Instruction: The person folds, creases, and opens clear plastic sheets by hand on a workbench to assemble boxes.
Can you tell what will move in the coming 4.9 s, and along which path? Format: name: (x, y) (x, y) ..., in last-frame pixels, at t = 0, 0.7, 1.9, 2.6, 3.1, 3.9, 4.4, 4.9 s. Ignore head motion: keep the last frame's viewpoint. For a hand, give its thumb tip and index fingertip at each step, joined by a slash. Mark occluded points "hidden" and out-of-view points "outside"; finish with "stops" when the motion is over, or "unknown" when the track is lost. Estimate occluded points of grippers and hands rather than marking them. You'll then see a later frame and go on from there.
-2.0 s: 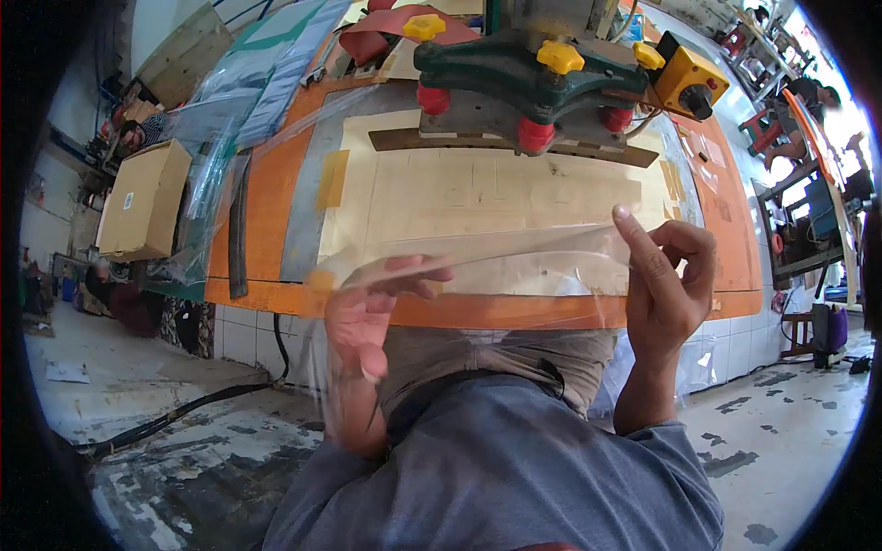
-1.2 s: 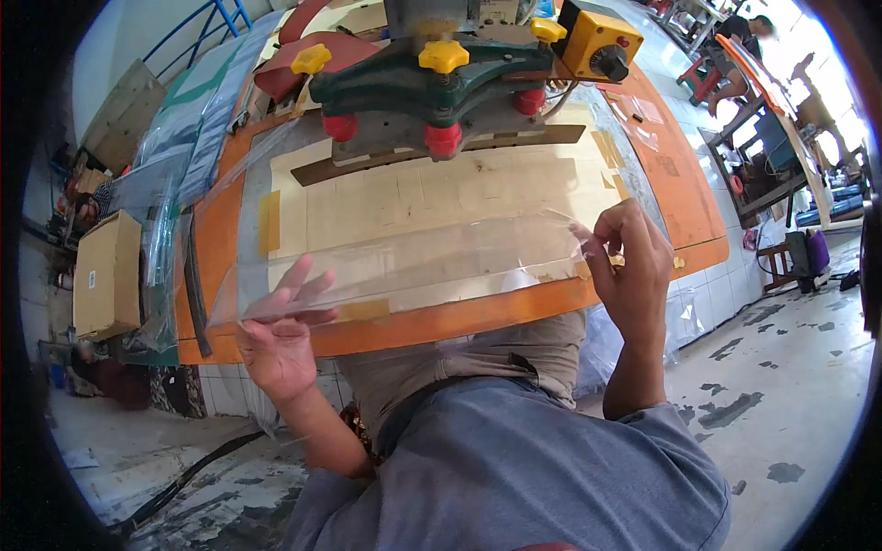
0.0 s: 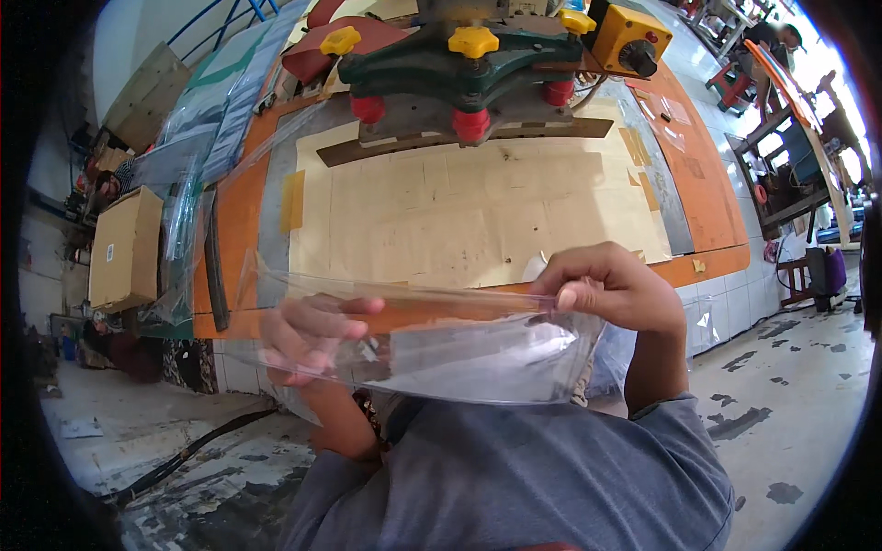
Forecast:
clear plastic box sheet: (434, 337) (448, 272) (482, 249) (498, 242) (489, 223) (494, 218) (534, 230) (534, 239)
left hand: (270, 367)/(300, 365) (331, 359)/(395, 348) (331, 309)/(373, 274) (374, 261)/(391, 223) (489, 266)/(483, 185) (398, 279)/(397, 267) (444, 261)/(439, 257) (463, 278)/(463, 270)
right hand: (554, 301)/(540, 297) (609, 231)/(607, 247) (617, 200)/(610, 210) (635, 198)/(630, 204) (532, 267)/(550, 243) (662, 219)/(681, 220) (625, 214)/(623, 164) (547, 203)/(512, 186)

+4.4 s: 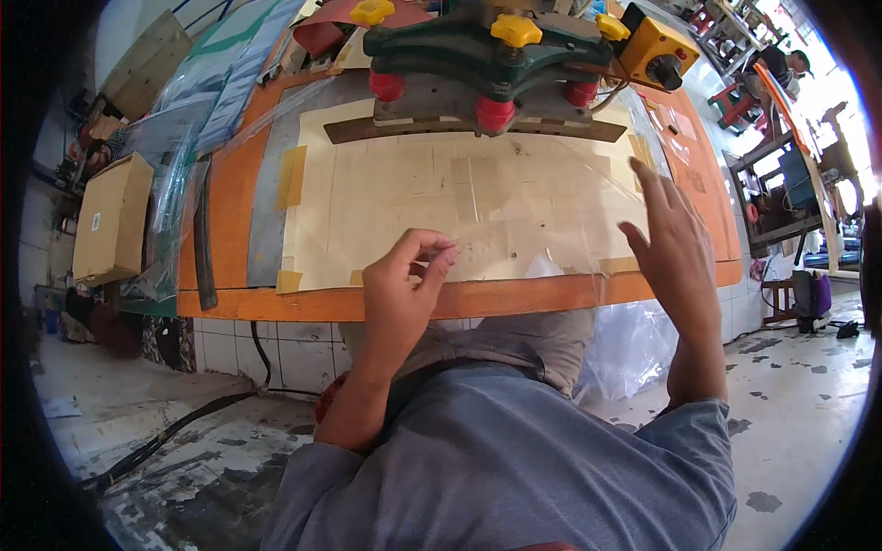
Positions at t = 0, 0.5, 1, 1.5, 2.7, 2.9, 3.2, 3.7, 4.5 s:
clear plastic box sheet: (544, 227) (543, 237) (514, 248) (518, 261) (502, 261) (504, 264) (490, 260) (454, 263) (446, 255)
left hand: (449, 252)/(444, 247) (467, 271)/(467, 262) (458, 272)/(452, 266) (446, 262)/(442, 257) (445, 223)/(450, 236) (445, 223)/(450, 241) (433, 203)/(437, 226) (285, 185)/(311, 202) (188, 214)/(221, 214)
right hand: (634, 221)/(638, 171) (559, 202)/(525, 181) (544, 209)/(530, 204) (536, 264)/(527, 223) (531, 221)/(553, 211) (531, 218)/(555, 207) (532, 230)/(561, 213) (583, 249)/(591, 218) (577, 213)/(588, 182)

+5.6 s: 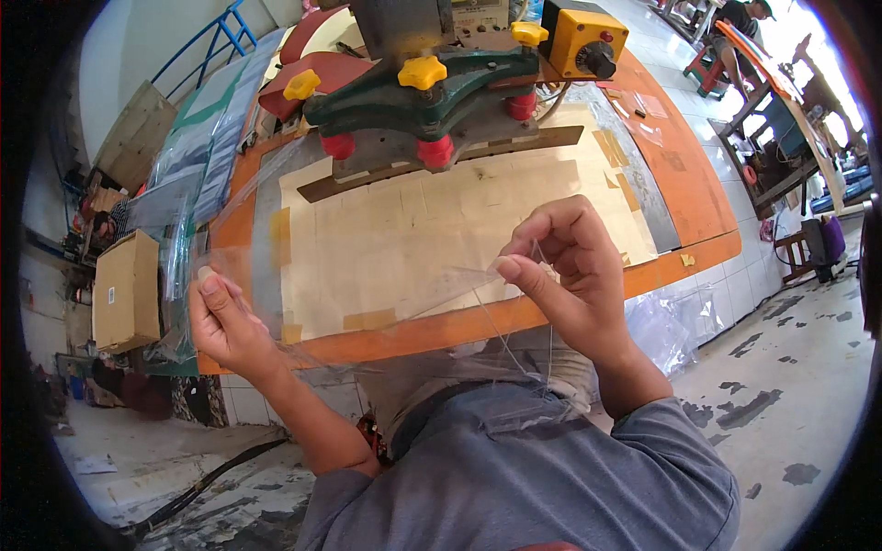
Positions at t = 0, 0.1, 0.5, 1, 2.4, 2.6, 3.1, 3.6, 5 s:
clear plastic box sheet: (393, 328) (394, 327) (400, 324) (399, 309) (463, 281) (464, 280) (452, 284) (449, 290) (474, 298)
left hand: (201, 278)/(230, 296) (206, 282)/(232, 295) (218, 291)/(246, 307) (229, 306)/(256, 316) (326, 257)/(350, 251) (330, 257)/(347, 257) (317, 256)/(341, 263) (309, 255)/(340, 262) (300, 269)/(326, 281)
right hand: (500, 268)/(522, 235) (506, 262)/(526, 224) (509, 251)/(524, 228) (527, 239)/(528, 230) (635, 193)/(629, 204) (635, 193)/(625, 197) (624, 204)/(613, 221) (628, 216)/(617, 231) (619, 217)/(612, 224)

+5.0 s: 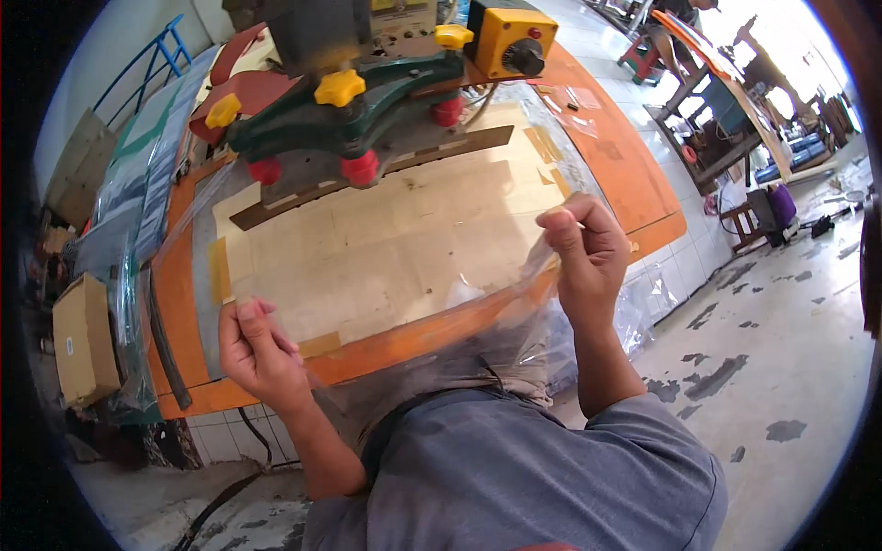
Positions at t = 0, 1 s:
left hand: (240, 302)/(267, 312) (221, 315)/(248, 323)
right hand: (555, 215)/(548, 223) (538, 232)/(532, 241)

